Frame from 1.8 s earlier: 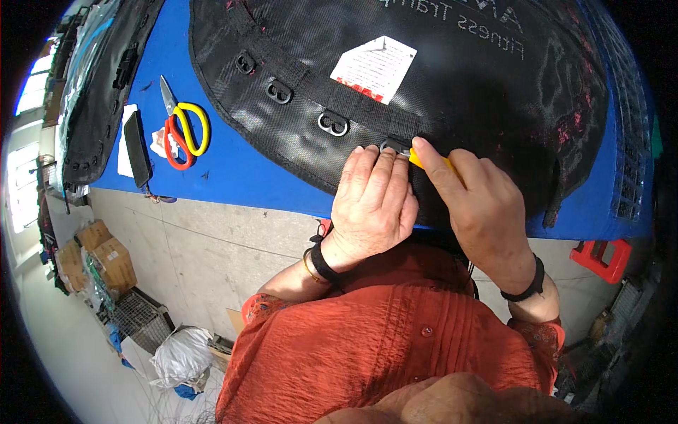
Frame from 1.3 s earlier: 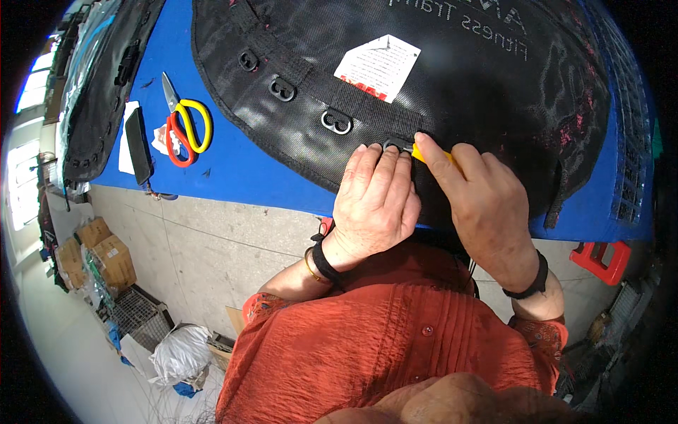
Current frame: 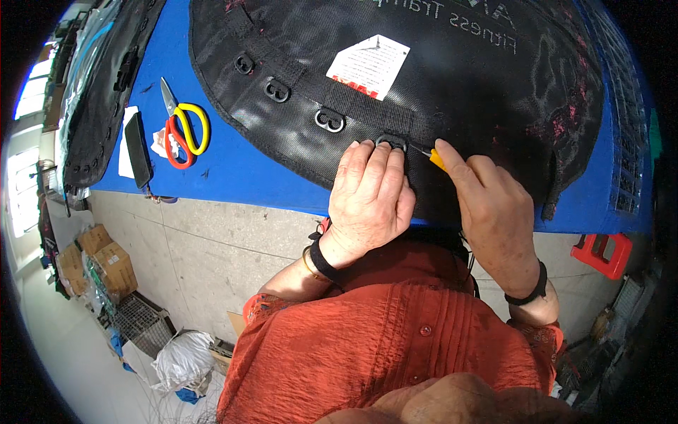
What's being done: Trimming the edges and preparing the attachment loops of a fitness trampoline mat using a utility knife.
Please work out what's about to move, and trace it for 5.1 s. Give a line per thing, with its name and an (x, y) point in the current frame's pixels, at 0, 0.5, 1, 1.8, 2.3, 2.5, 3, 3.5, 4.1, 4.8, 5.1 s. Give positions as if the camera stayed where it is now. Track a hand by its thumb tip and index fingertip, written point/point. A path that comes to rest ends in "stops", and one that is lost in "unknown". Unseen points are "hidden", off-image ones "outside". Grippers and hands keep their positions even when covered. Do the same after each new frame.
yellow utility knife: (438, 160) (419, 154) (415, 150) (438, 157) (439, 160) (429, 160) (414, 150) (422, 154) (437, 157) (451, 121) (447, 121)
black plastic ring buckle: hidden (389, 143) (388, 143) (391, 143) (391, 143) (388, 144) (387, 145) (388, 143) (388, 157) stops
right hand: (463, 184)/(444, 143) (447, 177)/(425, 136) (443, 174)/(421, 135) (464, 180)/(445, 140) (461, 178)/(443, 143) (456, 179)/(435, 140) (443, 172)/(420, 134) (449, 179)/(430, 137) (461, 179)/(443, 140) (464, 149)/(462, 113) (458, 149)/(464, 111)

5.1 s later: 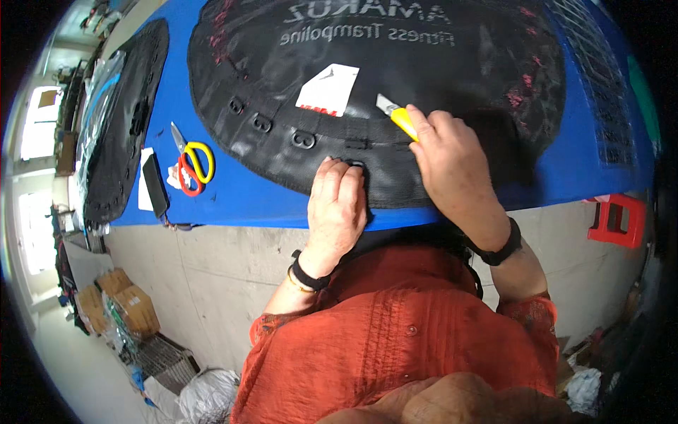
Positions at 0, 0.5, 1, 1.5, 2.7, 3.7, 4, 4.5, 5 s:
yellow utility knife: (405, 123) (407, 122) (429, 140) stops
black plastic ring buckle: (357, 165) (355, 162) (343, 106) (402, 41) (418, 59) stops
left hand: (358, 182)/(359, 167) (351, 180)/(352, 166) (337, 109)/(332, 101) (395, 45)/(391, 42) (407, 65)/(408, 59) (414, 62)/(414, 64) (412, 66)/(411, 63) stops
right hand: (421, 144)/(414, 109) (417, 141)/(410, 109) (387, 53)/(387, 53) (412, 48)/(403, 44) (427, 62)/(417, 56) stops

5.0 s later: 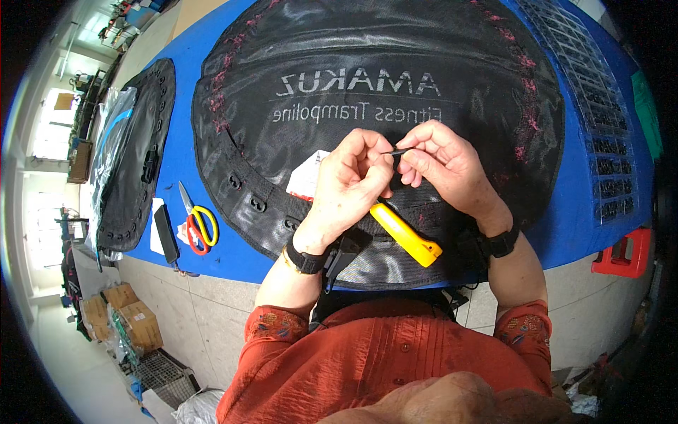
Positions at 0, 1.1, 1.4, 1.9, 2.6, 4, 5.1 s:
black plastic ring buckle: (400, 152) (397, 154) (398, 154) (395, 157) (393, 153) (392, 133) hidden
left hand: (388, 156)/(387, 152) (386, 156)/(387, 153) (385, 156)/(386, 153) (391, 162)/(385, 156) (380, 158)/(379, 151) (367, 143)/(367, 145) (357, 145)/(355, 148)

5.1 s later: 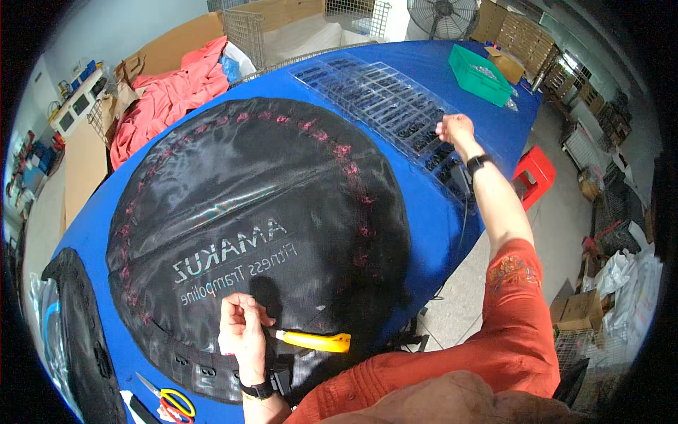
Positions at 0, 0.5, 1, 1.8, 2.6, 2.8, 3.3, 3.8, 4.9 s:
left hand: (248, 298)/(248, 301) (249, 299)/(249, 301) (249, 295)/(250, 296) (270, 423)/outside (164, 415)/(155, 402) (167, 412)/(158, 397) outside outside outside
right hand: (440, 116)/(440, 118) (443, 133)/(439, 132) (428, 189)/(424, 190) (434, 245)/(444, 231) (445, 241)/(465, 227) (443, 241)/(462, 225) (439, 242)/(458, 226) (438, 244)/(455, 227) (443, 240)/(460, 225)

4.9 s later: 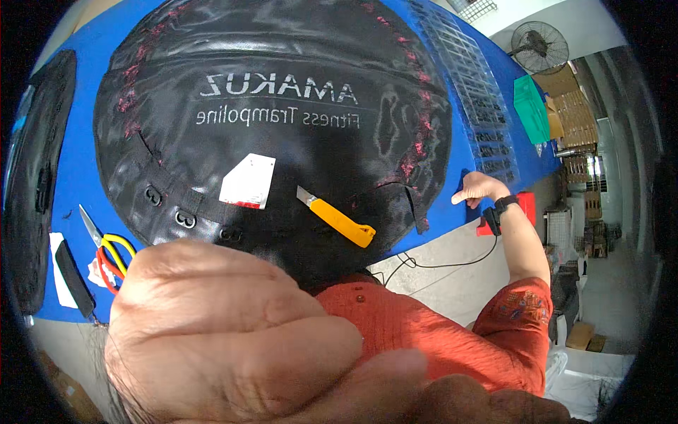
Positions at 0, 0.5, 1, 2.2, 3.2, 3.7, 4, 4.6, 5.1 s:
left hand: (388, 412)/(373, 373) (292, 410)/(338, 372) (301, 416)/(309, 399) (292, 415)/(290, 396) (326, 422)/(346, 395) (326, 411)/(310, 395) (348, 386)/(337, 386) (316, 398)/(358, 385) (311, 401)/(364, 384)

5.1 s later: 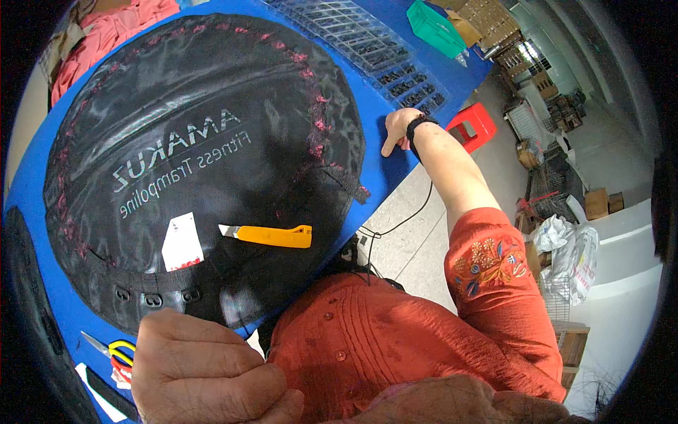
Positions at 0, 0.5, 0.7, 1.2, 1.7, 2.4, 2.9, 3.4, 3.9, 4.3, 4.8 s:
left hand: (264, 421)/(292, 398) (273, 412)/(269, 397) outside/(279, 406) outside outside outside outside/(313, 423) outside/(320, 423) outside/(323, 422) outside outside/(348, 415)

